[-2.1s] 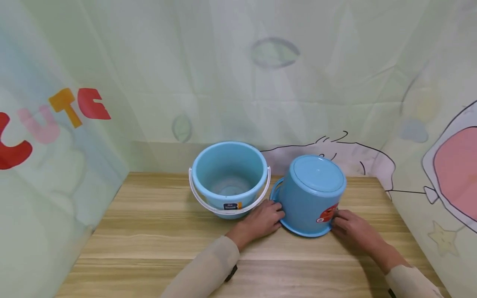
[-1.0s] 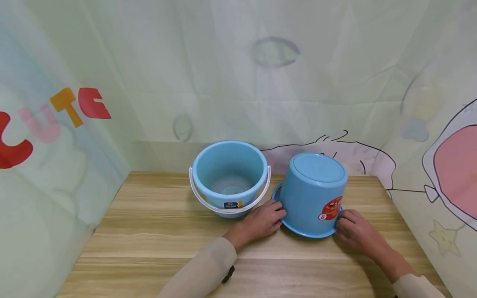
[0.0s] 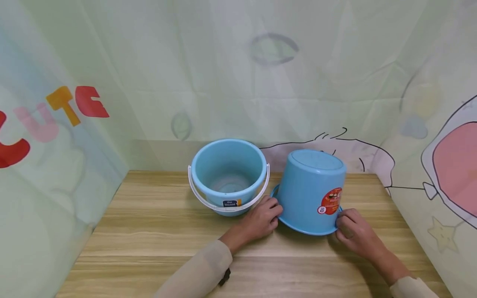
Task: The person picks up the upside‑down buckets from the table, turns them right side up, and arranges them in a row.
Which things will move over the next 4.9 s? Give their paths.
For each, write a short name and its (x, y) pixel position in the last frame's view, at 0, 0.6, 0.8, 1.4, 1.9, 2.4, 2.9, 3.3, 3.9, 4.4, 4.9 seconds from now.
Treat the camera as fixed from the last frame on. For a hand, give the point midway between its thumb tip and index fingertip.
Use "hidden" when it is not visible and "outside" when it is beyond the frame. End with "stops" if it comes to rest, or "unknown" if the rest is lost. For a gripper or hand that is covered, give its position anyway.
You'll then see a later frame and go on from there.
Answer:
blue plastic bucket with blue handle and red sticker: (311, 192) (313, 190) (313, 189) (314, 186) (316, 182) (318, 178) (320, 177) (319, 179) (319, 182) (321, 188) (321, 195)
left hand: (268, 215) (269, 214) (270, 212) (273, 210) (276, 207) (278, 204) (280, 204) (280, 202) (281, 200) (283, 196) (284, 193)
right hand: (327, 226) (331, 224) (332, 223) (336, 219) (341, 214) (345, 210) (349, 207) (349, 206) (350, 203) (353, 200) (352, 196)

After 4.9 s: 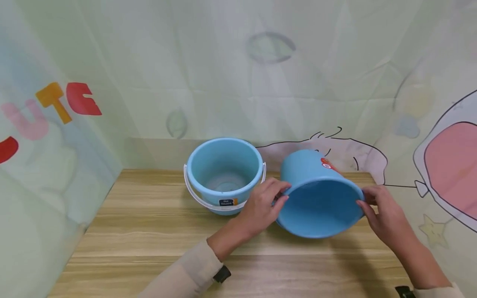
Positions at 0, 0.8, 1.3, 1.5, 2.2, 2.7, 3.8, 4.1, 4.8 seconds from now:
blue plastic bucket with blue handle and red sticker: (317, 194) (319, 200) (319, 201) (320, 202) (320, 204) stops
left hand: (281, 192) (282, 187) (282, 183) (282, 180) (279, 177) (277, 175) (279, 171) stops
right hand: (347, 194) (347, 193) (346, 187) (346, 183) (341, 179) (336, 178) (331, 179) (331, 179) (340, 174)

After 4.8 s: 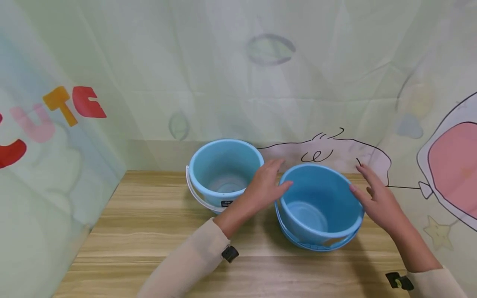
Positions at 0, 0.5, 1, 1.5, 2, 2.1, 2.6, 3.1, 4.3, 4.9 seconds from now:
blue plastic bucket with blue handle and red sticker: (319, 207) (319, 207) (318, 208) (318, 207) (316, 204) (315, 202) (315, 200) (314, 197) (313, 186) (312, 183)
left hand: (279, 170) (279, 178) (277, 189) (276, 191) (275, 189) (276, 188) (276, 185) (276, 181) (274, 171) (274, 167)
right hand: (341, 175) (342, 185) (344, 196) (343, 198) (340, 195) (340, 194) (339, 191) (336, 188) (334, 176) (333, 172)

